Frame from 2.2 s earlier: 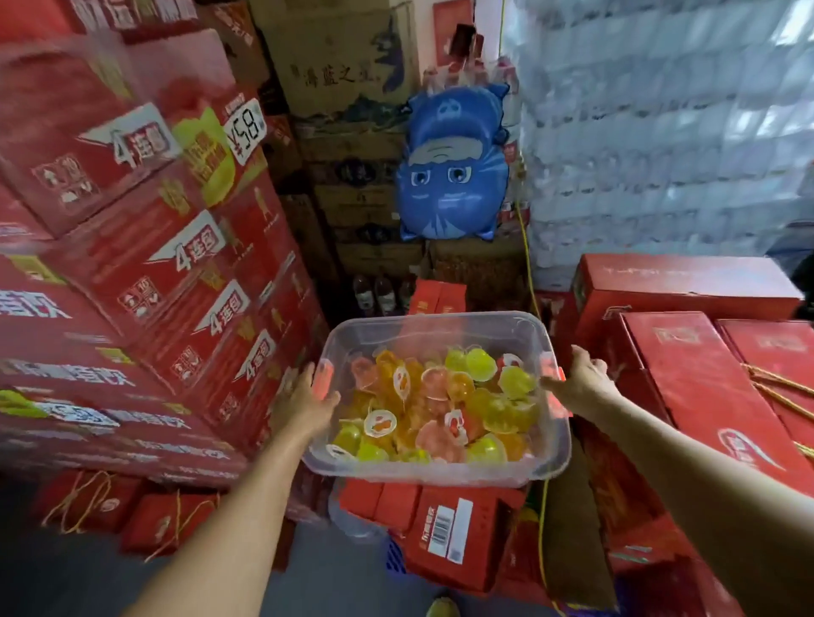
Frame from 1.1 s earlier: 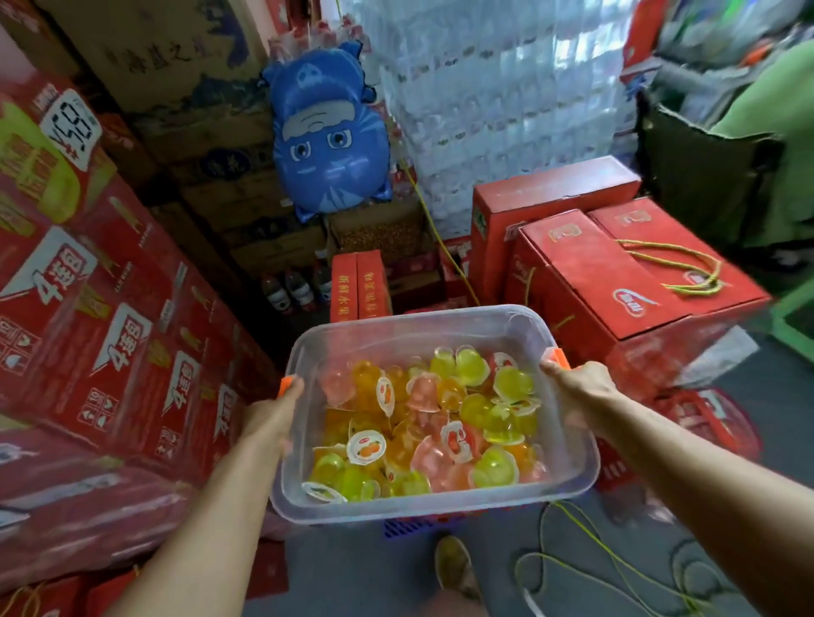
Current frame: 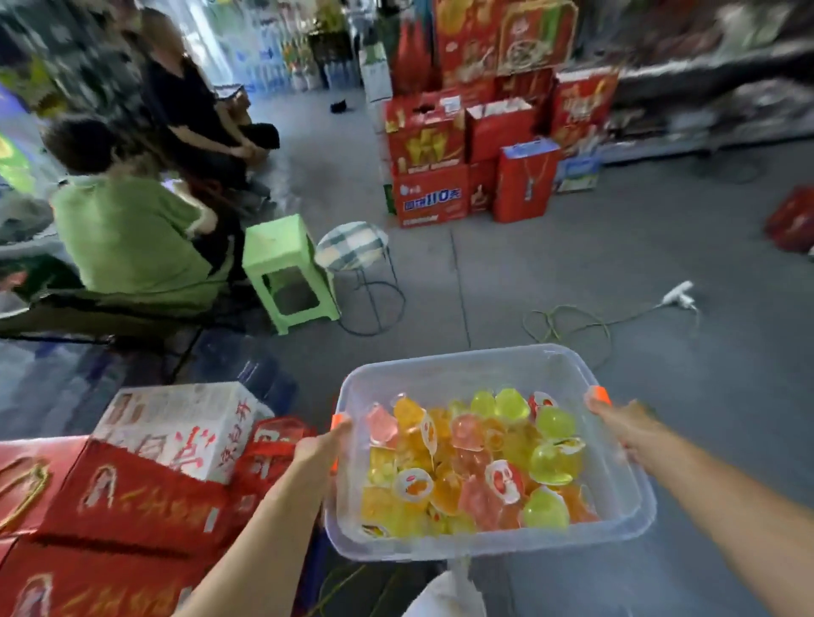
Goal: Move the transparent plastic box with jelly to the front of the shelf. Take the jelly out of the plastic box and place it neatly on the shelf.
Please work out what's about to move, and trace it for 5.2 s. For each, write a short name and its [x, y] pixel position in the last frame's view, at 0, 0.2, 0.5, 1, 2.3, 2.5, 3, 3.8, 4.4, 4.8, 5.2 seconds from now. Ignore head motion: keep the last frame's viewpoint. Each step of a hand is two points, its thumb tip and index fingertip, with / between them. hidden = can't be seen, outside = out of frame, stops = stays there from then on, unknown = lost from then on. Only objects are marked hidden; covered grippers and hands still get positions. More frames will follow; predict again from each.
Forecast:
clear plastic box with orange latches: [481, 452] [511, 393] [561, 322] [637, 228] [786, 83] [796, 78] [799, 70] [788, 79] [785, 93] stops
pink jelly cup: [502, 482] [527, 401] [579, 314] [659, 202] [810, 49] outside outside outside stops
orange jelly cup: [413, 486] [448, 385] [512, 288] [604, 184] [768, 42] [779, 39] [796, 35] [794, 47] [794, 47] [791, 46] [798, 49]
pink jelly cup: [468, 433] [504, 356] [565, 276] [648, 176] [802, 38] [810, 34] [812, 30] [795, 51] stops
orange jelly cup: hidden hidden hidden hidden hidden outside outside [804, 51] stops
left hand: [359, 412]/[345, 443] [406, 321]/[401, 348] [486, 236]/[475, 256] [584, 146]/[569, 166] [755, 22]/[751, 28] [767, 19]/[765, 24] [768, 32]/[770, 33] [775, 42]/[759, 43] [795, 58]/[782, 57] [800, 46]/[784, 49] [806, 48]/[790, 51]
right hand: [589, 396]/[611, 416] [623, 342]/[650, 369] [682, 275]/[685, 305] [753, 165]/[757, 191] outside outside outside outside outside/[804, 56] outside/[810, 54] outside/[808, 53]

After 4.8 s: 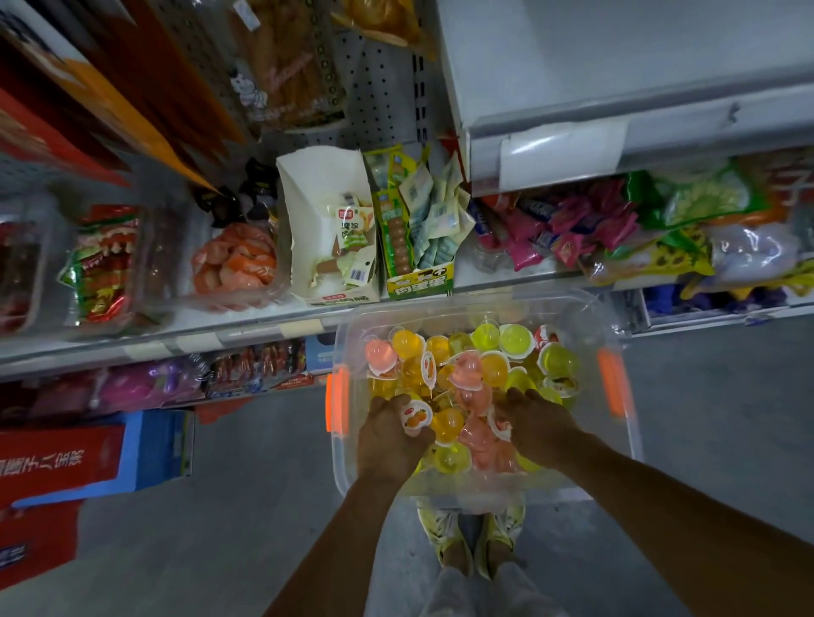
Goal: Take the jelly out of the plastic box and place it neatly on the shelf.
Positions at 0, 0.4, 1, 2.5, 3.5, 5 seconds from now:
pink jelly cup: [500, 422] [496, 420] [562, 363] hidden hidden hidden
orange jelly cup: [415, 416] [435, 426] [437, 342] hidden hidden hidden
left hand: [432, 431]/[411, 397] [449, 441]/[430, 404] [476, 347]/[461, 314] unknown
right hand: [516, 427]/[497, 399] [496, 429]/[495, 391] [514, 339]/[524, 341] unknown

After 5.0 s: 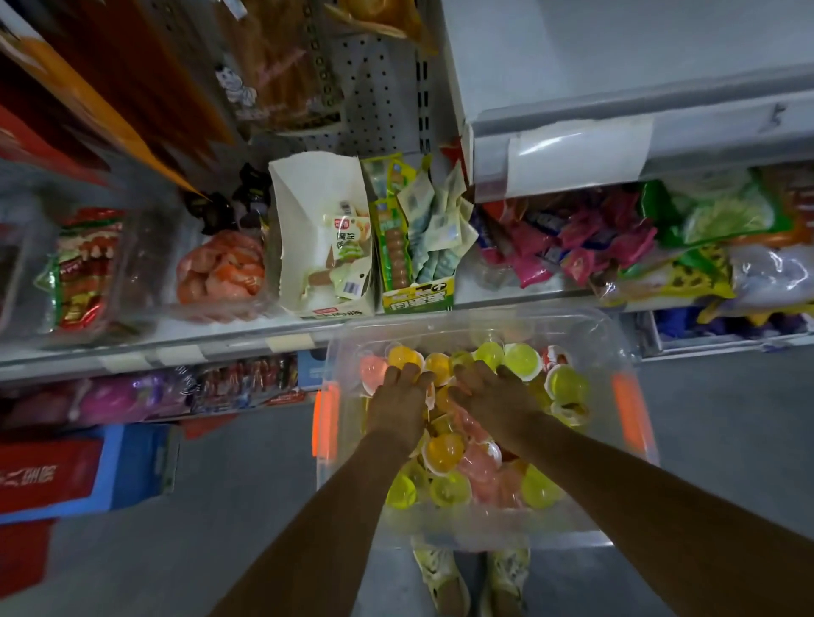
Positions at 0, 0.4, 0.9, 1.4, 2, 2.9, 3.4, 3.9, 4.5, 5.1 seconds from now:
orange jelly cup: hidden [421, 395] [429, 350] hidden hidden hidden hidden hidden hidden hidden
pink jelly cup: hidden [467, 409] [497, 352] [762, 13] hidden hidden hidden hidden hidden hidden
left hand: [412, 410]/[429, 369] [430, 409]/[420, 375] [453, 360]/[442, 330] unknown
right hand: [501, 442]/[485, 419] [491, 429]/[486, 405] [491, 376]/[510, 358] unknown

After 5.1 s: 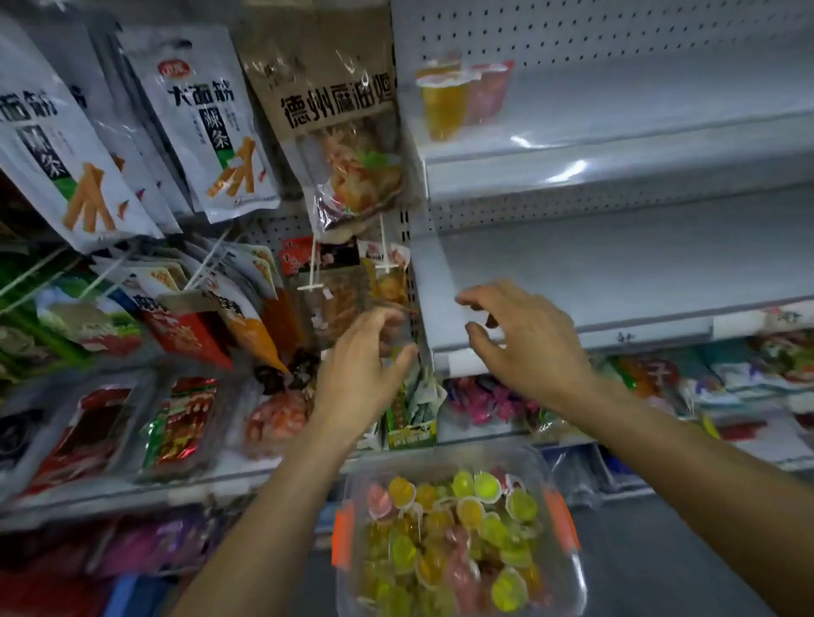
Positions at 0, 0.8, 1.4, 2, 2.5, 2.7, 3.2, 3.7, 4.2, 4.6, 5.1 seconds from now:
pink jelly cup: hidden [453, 539] [446, 521] [416, 398] [433, 183] [455, 69] outside [424, 5] outside [507, 55] [493, 73]
orange jelly cup: hidden [469, 516] [472, 506] [467, 395] [505, 184] [537, 54] [522, 17] [487, 69] [517, 26] stops
left hand: [415, 342]/[405, 316] [458, 541]/[455, 530] [459, 524]/[446, 502] [436, 408]/[412, 378] [465, 184]/[421, 143] [491, 58]/[447, 22] outside outside outside [470, 34]/[459, 23] [441, 73]/[443, 54]
right hand: [466, 323]/[458, 299] [460, 511]/[483, 499] [467, 500]/[469, 482] [464, 408]/[474, 384] [497, 194]/[505, 145] [528, 60]/[537, 12] [510, 37]/outside [485, 86]/[488, 49] outside [519, 53]/[509, 29] [497, 80]/[490, 57]

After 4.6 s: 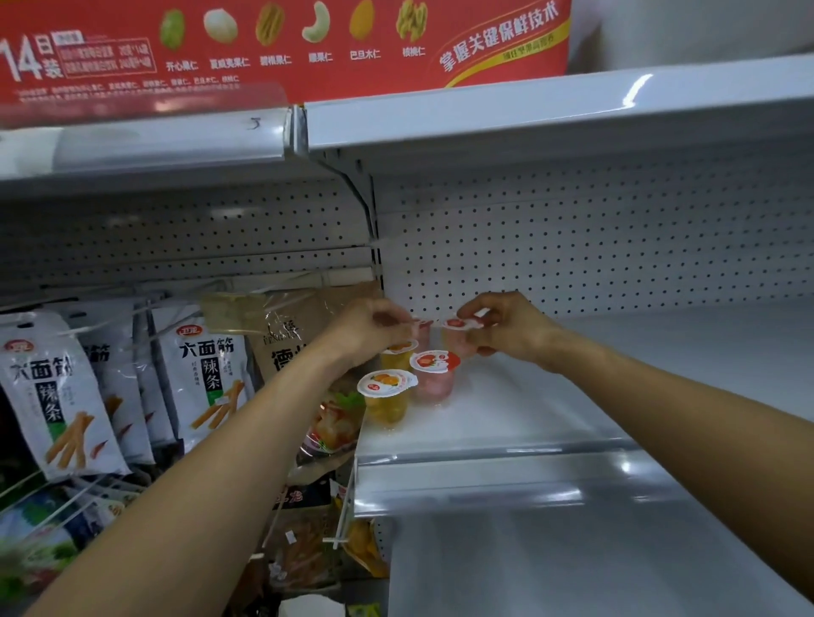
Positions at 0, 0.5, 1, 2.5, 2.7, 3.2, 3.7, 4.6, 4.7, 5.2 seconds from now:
green jelly cup: hidden hidden hidden outside outside outside outside [469, 399] [469, 398] [463, 398]
orange jelly cup: hidden hidden hidden hidden hidden outside outside [358, 463] [365, 457] [390, 423]
left hand: [419, 331]/[414, 319] [401, 349]/[406, 333] [402, 331]/[399, 318] outside outside outside outside [393, 457]/[346, 416] [402, 451]/[354, 411] [425, 413]/[375, 386]
right hand: [468, 343]/[460, 323] [452, 360]/[447, 337] [463, 348]/[463, 318] outside outside outside outside [449, 421]/[462, 378] [448, 414]/[463, 376] [454, 419]/[454, 380]

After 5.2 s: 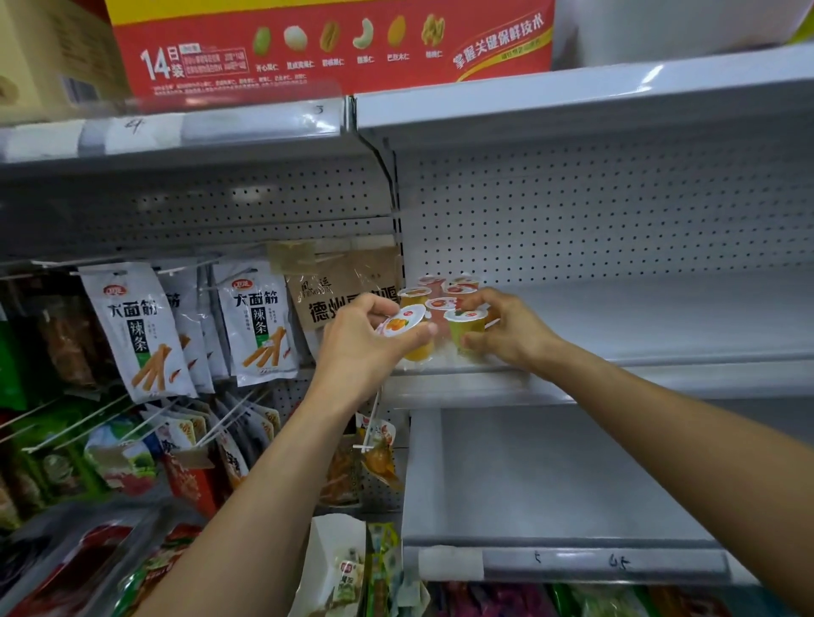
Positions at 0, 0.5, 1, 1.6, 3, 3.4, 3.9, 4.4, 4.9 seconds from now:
orange jelly cup: [411, 332] [430, 306] [500, 287] [491, 306] hidden hidden hidden hidden [494, 326]
left hand: [436, 323]/[400, 308] [467, 296]/[423, 283] [451, 281]/[457, 272] [451, 303]/[444, 299] outside outside outside outside outside
right hand: [459, 342]/[460, 314] [461, 327]/[458, 273] [495, 300]/[500, 272] [483, 316]/[489, 292] outside outside outside outside outside

